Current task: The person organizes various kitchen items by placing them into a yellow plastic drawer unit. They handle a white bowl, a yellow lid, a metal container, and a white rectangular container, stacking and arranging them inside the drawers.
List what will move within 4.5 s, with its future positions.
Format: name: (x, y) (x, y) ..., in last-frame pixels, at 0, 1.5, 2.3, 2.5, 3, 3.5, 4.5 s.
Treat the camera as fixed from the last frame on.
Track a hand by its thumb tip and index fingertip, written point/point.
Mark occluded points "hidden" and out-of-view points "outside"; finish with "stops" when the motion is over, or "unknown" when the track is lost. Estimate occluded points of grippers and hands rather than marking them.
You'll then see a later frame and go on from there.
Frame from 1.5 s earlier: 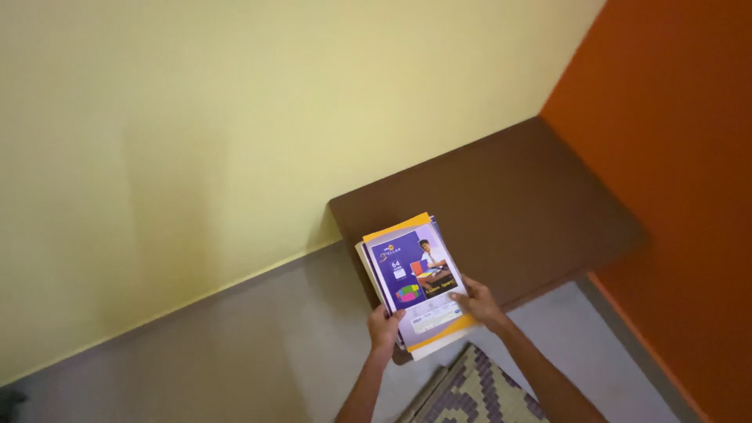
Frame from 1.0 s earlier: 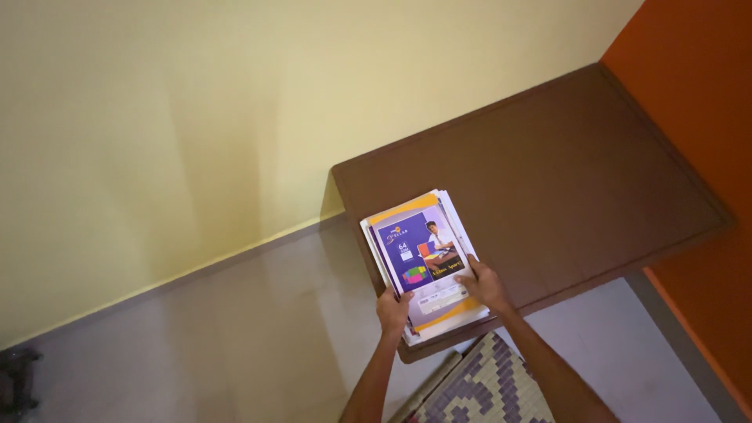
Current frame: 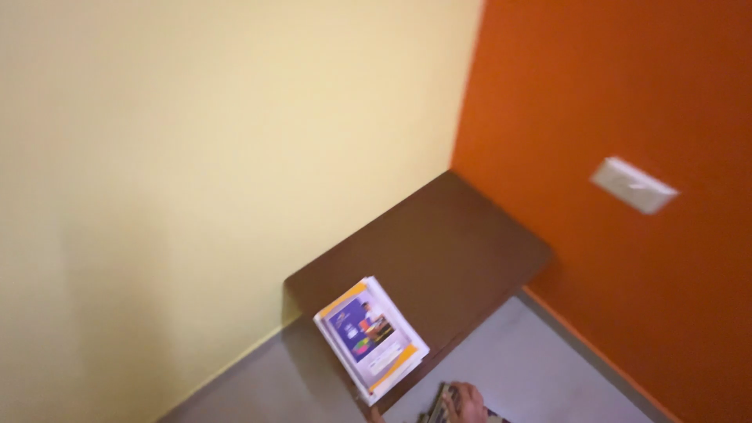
left hand: (406, 383)/(370, 369) outside unknown

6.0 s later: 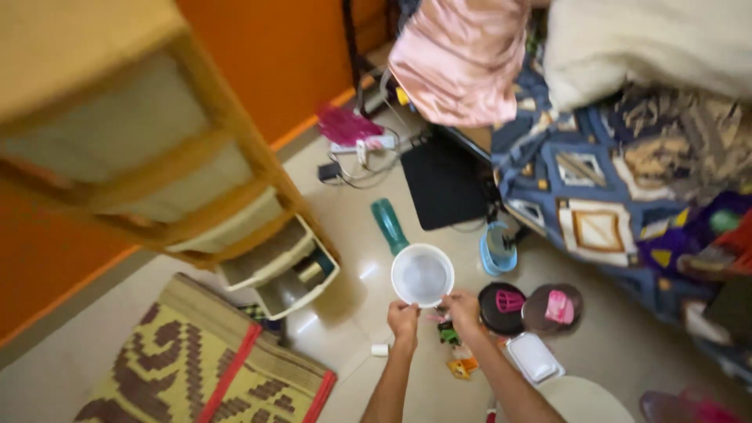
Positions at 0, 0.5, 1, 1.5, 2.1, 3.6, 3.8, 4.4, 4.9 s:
round white plastic bowl: (422, 275) (357, 301) (303, 321) (326, 298) (335, 273) (311, 280) (299, 273) (306, 259) (293, 269)
cream plastic drawer: (298, 280) (298, 280) (298, 280) (298, 280) (298, 280) (309, 288) (311, 289) (307, 286) (294, 292)
cream plastic drawer: (268, 255) (268, 255) (268, 255) (268, 255) (274, 241) hidden hidden hidden hidden
left hand: (417, 300)/(409, 299) (362, 339)/(350, 337) (321, 361)/(316, 357) (281, 307)/(282, 305) (285, 249)/(280, 241) (342, 332)/(336, 331) (347, 341)/(342, 343) (346, 346)/(341, 345) (339, 353)/(337, 360)
right hand: (441, 292)/(442, 294) (393, 320)/(398, 319) (352, 334)/(356, 328) (367, 312)/(370, 307) (376, 286)/(378, 282) (358, 294)/(361, 292) (345, 283)/(346, 282) (351, 277)/(355, 274) (373, 302)/(367, 304)

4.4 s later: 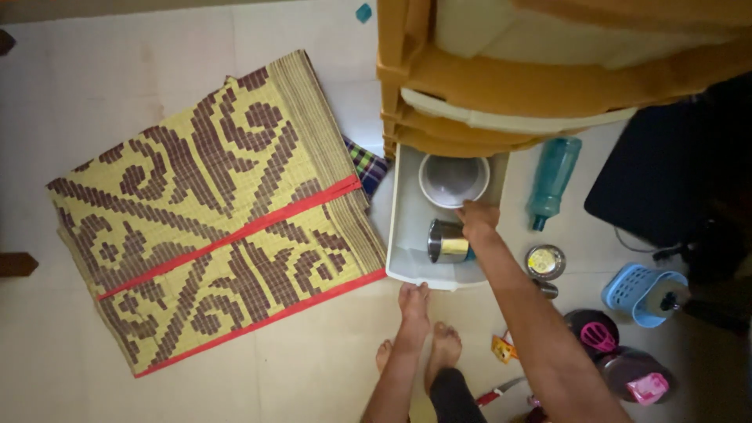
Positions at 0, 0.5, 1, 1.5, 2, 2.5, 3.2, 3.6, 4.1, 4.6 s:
left hand: (421, 281)/(416, 276) (411, 284)/(402, 281) (447, 339)/(444, 323) outside outside outside outside outside outside outside
right hand: (468, 217)/(472, 215) (483, 273)/(472, 267) (502, 360)/(495, 342) outside outside outside outside outside outside outside

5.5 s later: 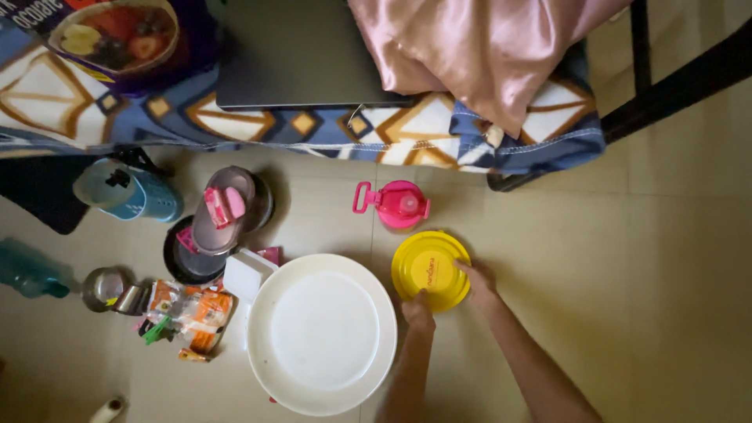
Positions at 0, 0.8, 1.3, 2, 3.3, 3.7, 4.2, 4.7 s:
round yellow lid: (431, 271) (454, 378) outside outside outside outside outside outside
left hand: (422, 287)/(408, 287) (429, 399)/(384, 376) outside outside outside outside outside outside
right hand: (457, 261)/(457, 260) (504, 378)/(507, 352) outside outside outside outside outside outside

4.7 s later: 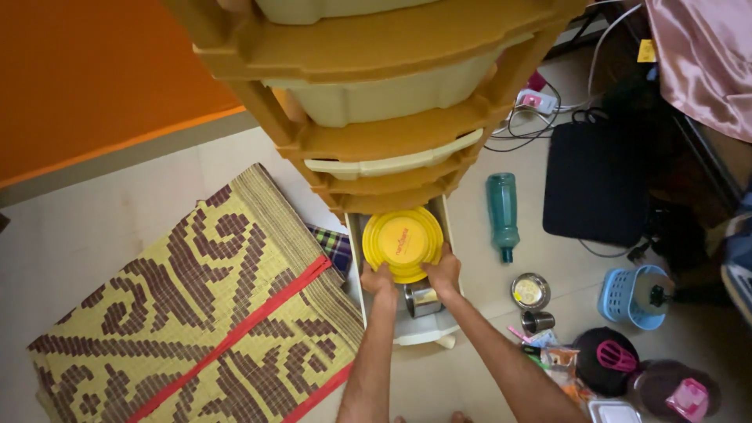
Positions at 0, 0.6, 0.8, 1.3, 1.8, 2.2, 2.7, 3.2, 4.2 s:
round yellow lid: (403, 242) (407, 246) (407, 246) (407, 246) (403, 244) (410, 275) (440, 386) hidden outside
left hand: (386, 259)/(373, 251) (392, 286)/(385, 282) (395, 331)/(389, 326) (388, 321)/(388, 318) (394, 270)/(384, 264) (396, 301)/(391, 298) (405, 397)/(385, 380) (322, 117)/(283, 103) outside
right hand: (422, 264)/(437, 242) (430, 286)/(446, 265) (441, 320)/(458, 300) (433, 313)/(442, 303) (426, 264)/(427, 263) (435, 295)/(443, 290) (478, 384)/(484, 373) (603, 35)/(587, 17) outside

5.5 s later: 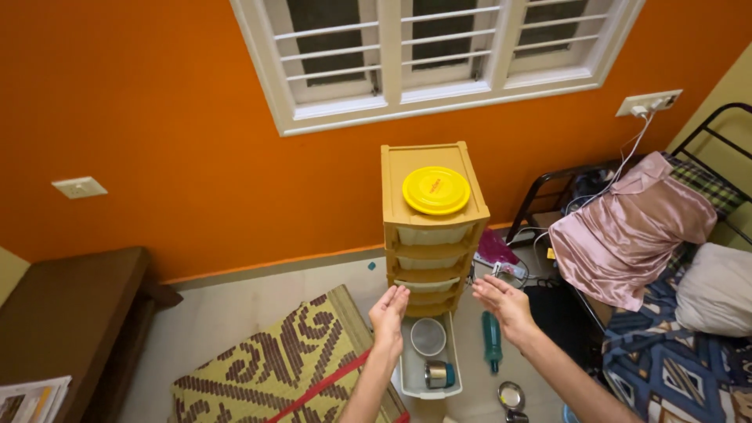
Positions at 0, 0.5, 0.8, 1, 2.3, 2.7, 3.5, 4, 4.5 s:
round white plastic bowl: (428, 336) (428, 336) (428, 336) (428, 336) (428, 337) (432, 340) (440, 334) (438, 269) (439, 184)
left hand: (403, 294)/(396, 284) (424, 321)/(420, 317) (429, 339)/(425, 338) (427, 346)/(424, 344) (419, 352)/(414, 345) (422, 358)/(417, 352) (429, 357)/(424, 350) (424, 296)/(415, 285) (426, 204)/(421, 202)
right hand: (483, 286)/(484, 276) (470, 313)/(467, 309) (468, 336)/(467, 332) (464, 345)/(465, 342) (440, 351)/(443, 344) (444, 359)/(448, 352) (457, 354)/(464, 344) (460, 294)/(464, 286) (459, 203)/(462, 199)

